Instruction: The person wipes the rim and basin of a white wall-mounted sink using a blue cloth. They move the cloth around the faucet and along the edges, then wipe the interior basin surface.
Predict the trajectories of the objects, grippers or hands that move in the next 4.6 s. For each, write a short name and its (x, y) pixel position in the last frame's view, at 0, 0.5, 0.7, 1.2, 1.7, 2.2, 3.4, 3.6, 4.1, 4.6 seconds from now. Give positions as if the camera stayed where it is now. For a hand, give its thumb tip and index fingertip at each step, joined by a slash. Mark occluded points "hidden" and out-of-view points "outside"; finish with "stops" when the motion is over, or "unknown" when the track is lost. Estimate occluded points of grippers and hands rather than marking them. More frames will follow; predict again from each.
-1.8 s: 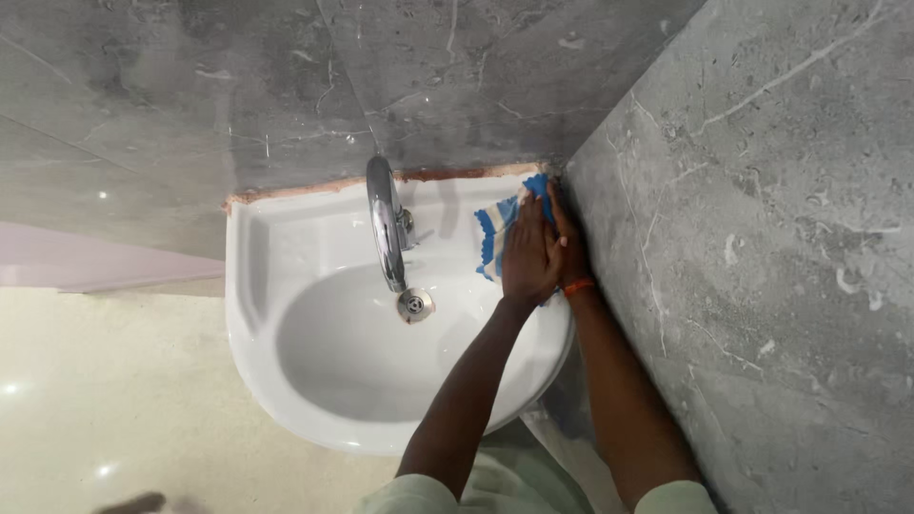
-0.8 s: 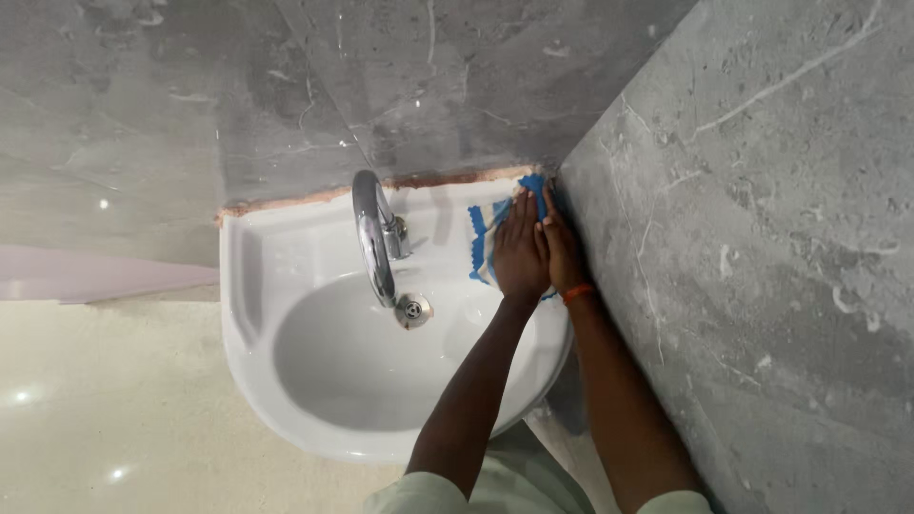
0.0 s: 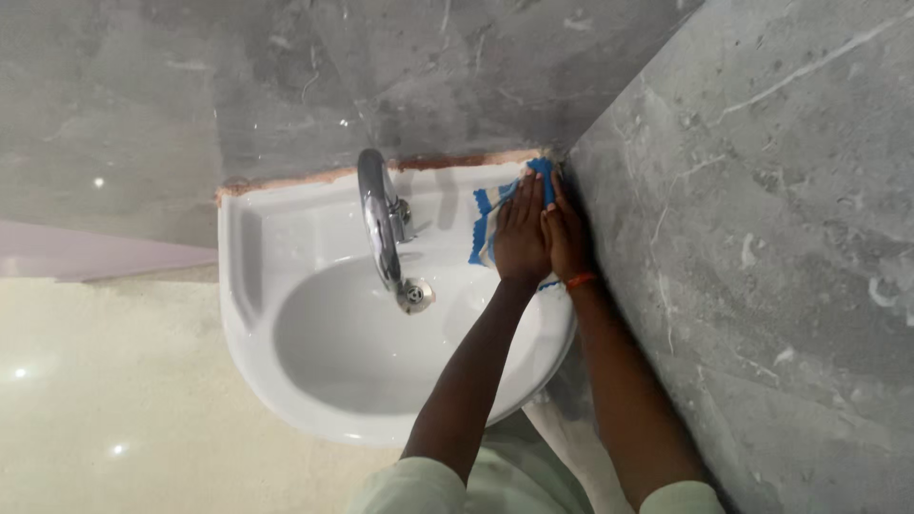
left hand: (548, 210)/(536, 175) (545, 232)/(537, 195) (541, 225)/(534, 187) (541, 235)/(533, 198) (541, 224)/(535, 187) (539, 229)/(534, 192) (539, 222)/(533, 184) (537, 213)/(531, 176) (540, 224)/(534, 186) (540, 215)/(532, 177)
right hand: (551, 206)/(551, 174) (553, 227)/(554, 190) (551, 218)/(552, 186) (547, 231)/(554, 193) (546, 218)/(552, 185) (549, 218)/(552, 185) (547, 215)/(548, 179) stops

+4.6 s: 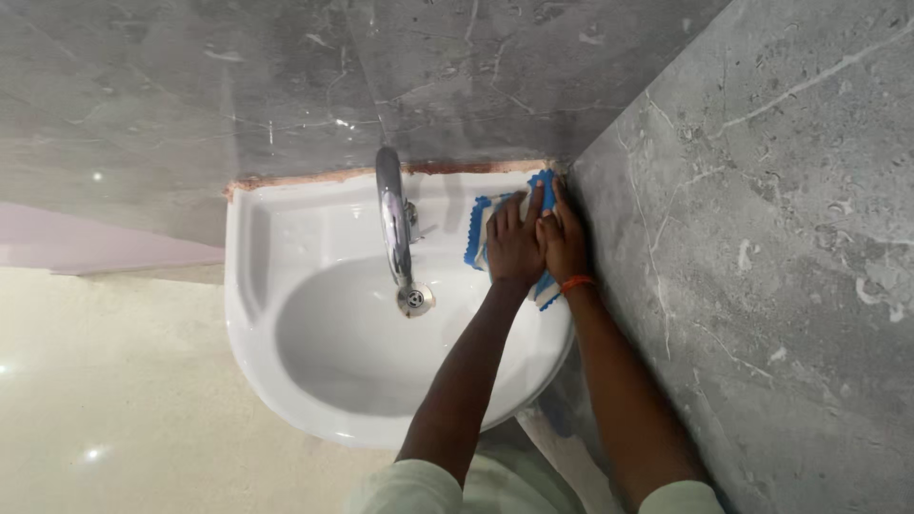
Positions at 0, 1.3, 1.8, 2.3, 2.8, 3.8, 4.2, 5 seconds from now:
blue and white striped cloth: (513, 236) (499, 241) (462, 237) (471, 236) (480, 221) (471, 235) (426, 247) (358, 258)
left hand: (542, 222)/(537, 185) (509, 246)/(500, 208) (474, 253)/(460, 215) (475, 244)/(465, 209) (495, 233)/(494, 197) (471, 245)/(469, 207) (430, 274)/(428, 241) (368, 280)/(352, 248)
right hand: (547, 218)/(553, 184) (501, 237)/(513, 209) (462, 248)/(467, 212) (465, 241)/(472, 207) (492, 225)/(505, 196) (465, 245)/(478, 214) (419, 273)/(427, 237) (360, 278)/(359, 245)

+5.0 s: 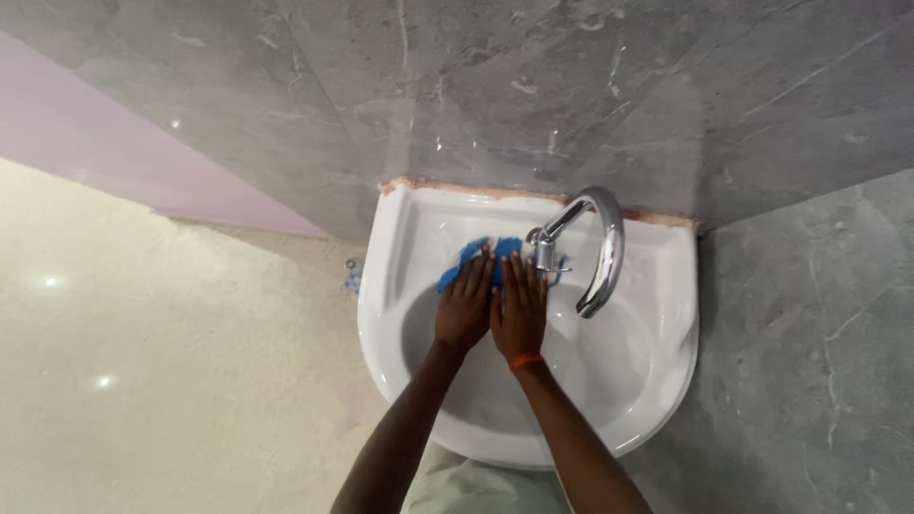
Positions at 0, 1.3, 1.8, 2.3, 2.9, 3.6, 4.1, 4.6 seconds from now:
blue and white striped cloth: (496, 268) (448, 237) (438, 234) stops
left hand: (495, 290)/(489, 256) (456, 232)/(440, 210) (444, 243)/(433, 215) (444, 219)/(432, 204) stops
right hand: (497, 288)/(506, 257) (458, 230)/(450, 216) (450, 241)/(443, 216) (452, 219)/(444, 212) (456, 222)/(449, 216) (454, 217)/(445, 209) (462, 219)/(453, 207) (462, 219)/(450, 211)

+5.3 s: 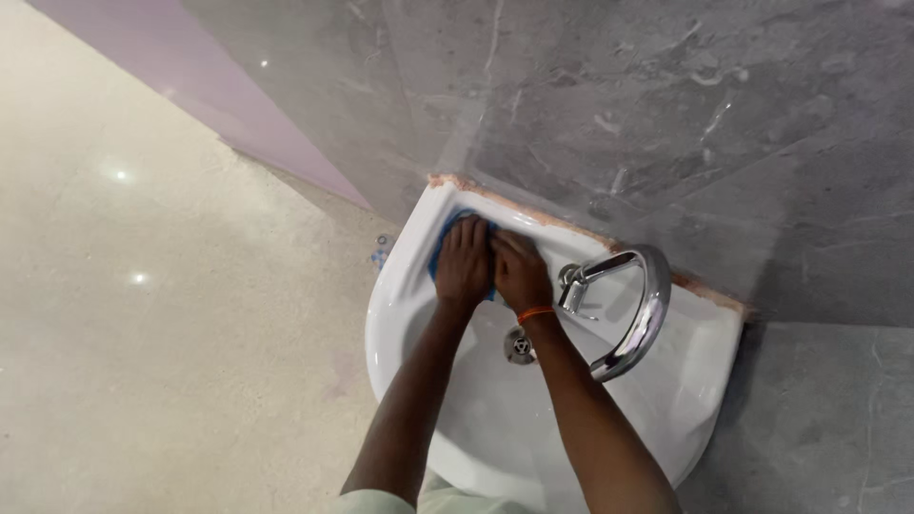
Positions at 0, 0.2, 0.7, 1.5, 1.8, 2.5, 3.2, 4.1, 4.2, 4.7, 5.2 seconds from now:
blue and white striped cloth: (476, 257) (479, 252) (485, 264) (448, 281) (427, 281) (413, 291) (435, 252) (424, 259) (422, 256) (459, 275) (496, 281)
left hand: (490, 246)/(482, 221) (491, 245)/(483, 224) (495, 254)/(492, 232) (444, 295)/(448, 256) (418, 294)/(422, 253) (404, 303)/(392, 265) (452, 245)/(438, 205) (435, 248)/(425, 206) (433, 249)/(423, 208) (488, 295)/(482, 247) (519, 311)/(531, 265)
right hand: (501, 251)/(493, 239) (501, 244)/(495, 235) (501, 256)/(498, 244) (452, 299)/(459, 266) (425, 298)/(436, 267) (414, 302)/(430, 275) (425, 236)/(447, 202) (410, 246)/(457, 215) (408, 247)/(453, 213) (461, 282)/(488, 251) (499, 294)/(536, 269)

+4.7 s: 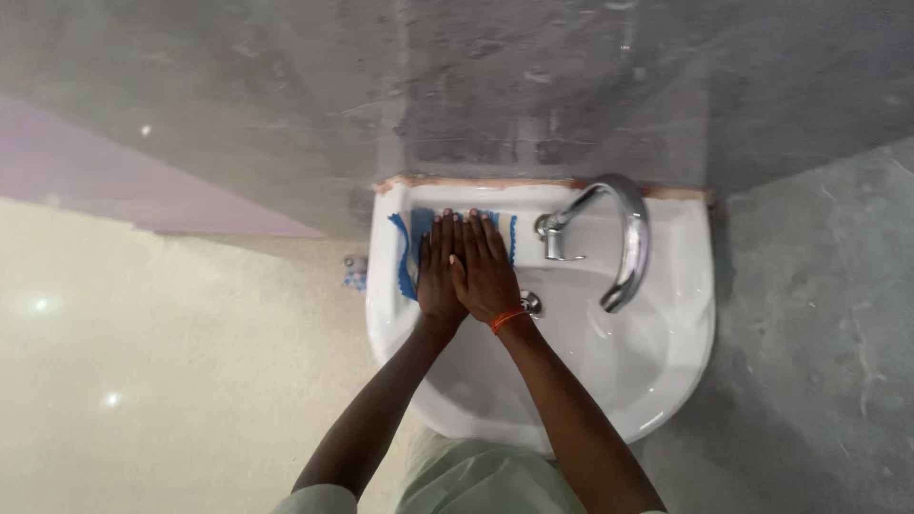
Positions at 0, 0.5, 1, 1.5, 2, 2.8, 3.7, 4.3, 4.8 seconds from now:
blue and white striped cloth: (448, 253) (485, 242) (462, 254) (476, 254) (505, 254) (625, 248) (624, 243) stops
left hand: (482, 259)/(457, 218) (515, 260)/(508, 214) (475, 259)/(452, 221) (502, 261)/(485, 222) (525, 269)/(520, 230) (642, 266)/(651, 224) (611, 267)/(637, 217) (619, 258)/(594, 217) (610, 261)/(594, 213)
right hand: (454, 258)/(465, 219) (493, 252)/(516, 215) (452, 260)/(460, 220) (483, 265)/(495, 222) (511, 274)/(530, 231) (619, 255)/(650, 224) (621, 241)/(653, 210) (610, 249)/(654, 225) (611, 246)/(652, 217)

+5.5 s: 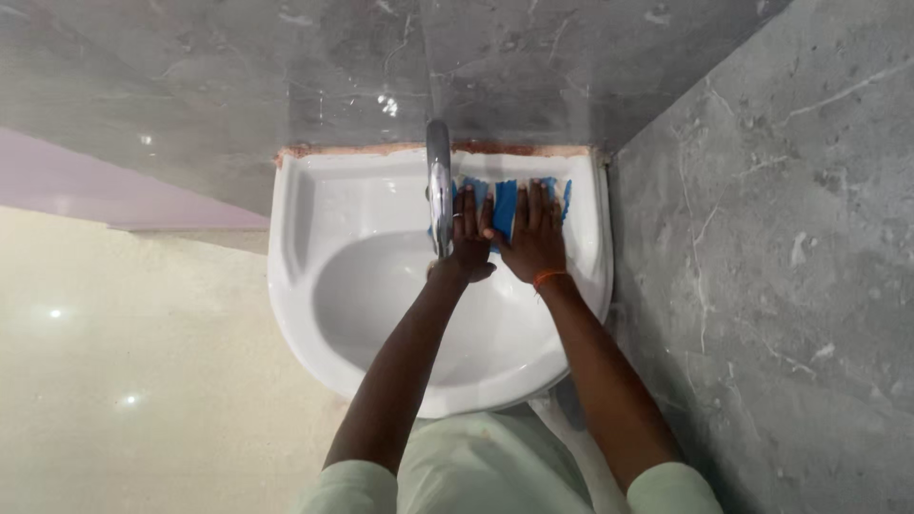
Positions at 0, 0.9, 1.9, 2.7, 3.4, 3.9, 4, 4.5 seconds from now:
left hand: (497, 268)/(486, 195) (478, 238)/(494, 197) (487, 239)/(499, 202) (494, 237)/(500, 195) stops
right hand: (486, 230)/(524, 185) (504, 248)/(519, 198) (494, 255)/(518, 207) (499, 257)/(514, 197) (492, 274)/(511, 211) (495, 260)/(508, 196) stops

